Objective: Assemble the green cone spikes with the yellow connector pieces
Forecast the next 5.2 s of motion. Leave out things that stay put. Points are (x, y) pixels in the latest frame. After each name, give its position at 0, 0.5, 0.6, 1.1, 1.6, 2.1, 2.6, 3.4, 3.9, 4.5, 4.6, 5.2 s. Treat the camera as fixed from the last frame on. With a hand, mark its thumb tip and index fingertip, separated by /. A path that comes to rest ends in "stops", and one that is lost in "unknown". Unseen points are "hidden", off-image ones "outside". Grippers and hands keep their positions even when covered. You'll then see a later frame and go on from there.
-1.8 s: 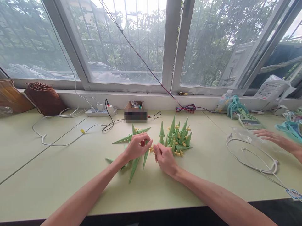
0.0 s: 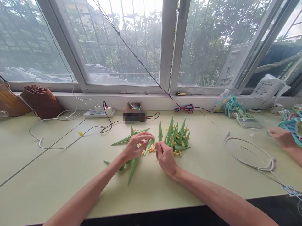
green cone spike: (149, 147) (150, 145) (150, 146) (151, 147) (146, 141) (148, 140) (152, 141) stops
green cone spike: (182, 148) (182, 148) (182, 148) (182, 148) (182, 148) (182, 148) (182, 148) (180, 148) (182, 148) (150, 140) (150, 140) (147, 137)
left hand: (149, 141)/(155, 140) (153, 145)/(157, 143) (152, 146)/(157, 145) (150, 147)/(158, 148) (152, 143)/(154, 142) (151, 141)/(153, 141) (151, 142)/(153, 140) (149, 135)/(149, 139) (149, 135)/(148, 139) (146, 142)/(153, 138) (147, 140)/(152, 137) (149, 139)/(151, 136)
right hand: (157, 144)/(159, 153) (157, 143)/(158, 152) (158, 143)/(157, 152) (158, 142)/(158, 153) (159, 142)/(158, 154) (149, 155)/(152, 166) (150, 155)/(157, 161) (181, 151)/(180, 153) (186, 152)/(187, 153) (147, 144)/(148, 143) (148, 144)/(148, 146) (158, 159)/(159, 161)

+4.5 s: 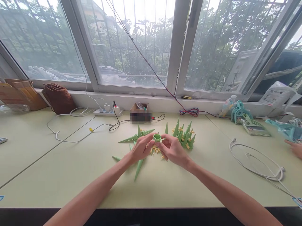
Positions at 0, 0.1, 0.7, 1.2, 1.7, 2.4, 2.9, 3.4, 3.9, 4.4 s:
small yellow connector: (163, 158) (163, 158) hidden hidden hidden (161, 147) stops
left hand: (153, 140)/(159, 138) (154, 139)/(159, 136) (156, 138)/(158, 136) (157, 138)/(157, 138) (157, 138)/(156, 138) (157, 140)/(157, 140) (159, 141)/(157, 141) (160, 143)/(158, 138) (160, 144)/(161, 137) (161, 146)/(161, 139)
right hand: (155, 143)/(155, 142) (155, 143)/(154, 145) (162, 158)/(164, 161) (162, 158)/(163, 162) (158, 154)/(158, 159) (161, 148)/(163, 150) (161, 149)/(162, 149) (163, 147)/(163, 147) (164, 146)/(162, 146) (164, 146)/(161, 149)

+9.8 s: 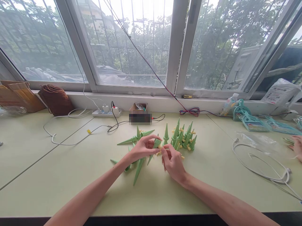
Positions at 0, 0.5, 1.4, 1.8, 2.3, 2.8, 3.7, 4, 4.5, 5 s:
green cone spike: (155, 148) (155, 149) (157, 150) (154, 142) (150, 133) (152, 133) (160, 133) stops
small yellow connector: (160, 147) (161, 148) (165, 147) (164, 145) (158, 135) (159, 136) hidden hidden hidden hidden
left hand: (161, 150)/(162, 142) (161, 152)/(162, 144) (158, 146)/(163, 143) (160, 144)/(162, 141) (155, 135)/(155, 134) (155, 136)/(156, 134) (154, 132)/(154, 130) (152, 132)/(153, 132) (149, 139)/(150, 142) (144, 161)/(146, 157)
right hand: (162, 149)/(162, 154) (164, 148)/(164, 158) (168, 145)/(166, 157) (167, 146)/(165, 156) (158, 154)/(165, 165) (156, 157)/(166, 168) (154, 159)/(164, 168) (155, 158)/(161, 166) (153, 163)/(158, 169) (158, 156)/(154, 154)

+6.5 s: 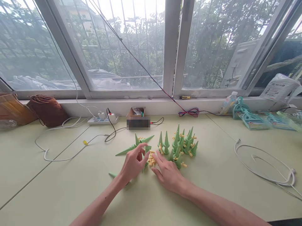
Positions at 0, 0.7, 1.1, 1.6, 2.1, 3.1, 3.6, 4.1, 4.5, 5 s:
green cone spike: (147, 153) (145, 151) (144, 151) (149, 158) (150, 158) (153, 164) (153, 165) stops
left hand: (149, 153)/(148, 147) (146, 153)/(145, 148) (146, 152)/(144, 147) (151, 155)/(148, 150) (151, 153)/(149, 147) (156, 160)/(156, 153) (155, 163)/(159, 157) (157, 164)/(159, 158) (157, 164)/(159, 159) (156, 162)/(156, 156)
right hand: (154, 167)/(151, 154) (165, 168)/(155, 167) (162, 164)/(157, 155) (164, 164)/(157, 161) (161, 166)/(158, 169) (162, 160)/(159, 158) (162, 162)/(159, 158) (162, 162)/(161, 159) (161, 162)/(160, 159) (159, 165)/(157, 167)

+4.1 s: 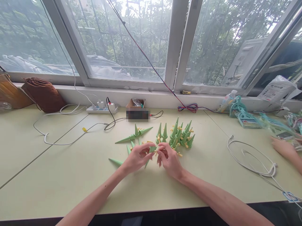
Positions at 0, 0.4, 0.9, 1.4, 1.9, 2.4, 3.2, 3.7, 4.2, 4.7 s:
green cone spike: (151, 154) (149, 154) (149, 154) (149, 157) (148, 162) (151, 167) (150, 167) (151, 166) stops
small yellow connector: (156, 151) (156, 151) (157, 151) (157, 153) (155, 168) (153, 177) stops
left hand: (154, 153)/(156, 148) (154, 152)/(156, 148) (154, 151)/(154, 145) (152, 153)/(153, 148) (152, 164)/(150, 161) (156, 179)/(151, 171) (155, 179)/(151, 174) unknown
right hand: (159, 151)/(158, 148) (158, 151)/(158, 148) (156, 153)/(154, 155) (156, 156)/(153, 162) (153, 172)/(150, 178) (151, 182)/(148, 184) (155, 182)/(154, 186) (154, 172)/(157, 185) (152, 176)/(158, 184) (153, 175)/(158, 180)

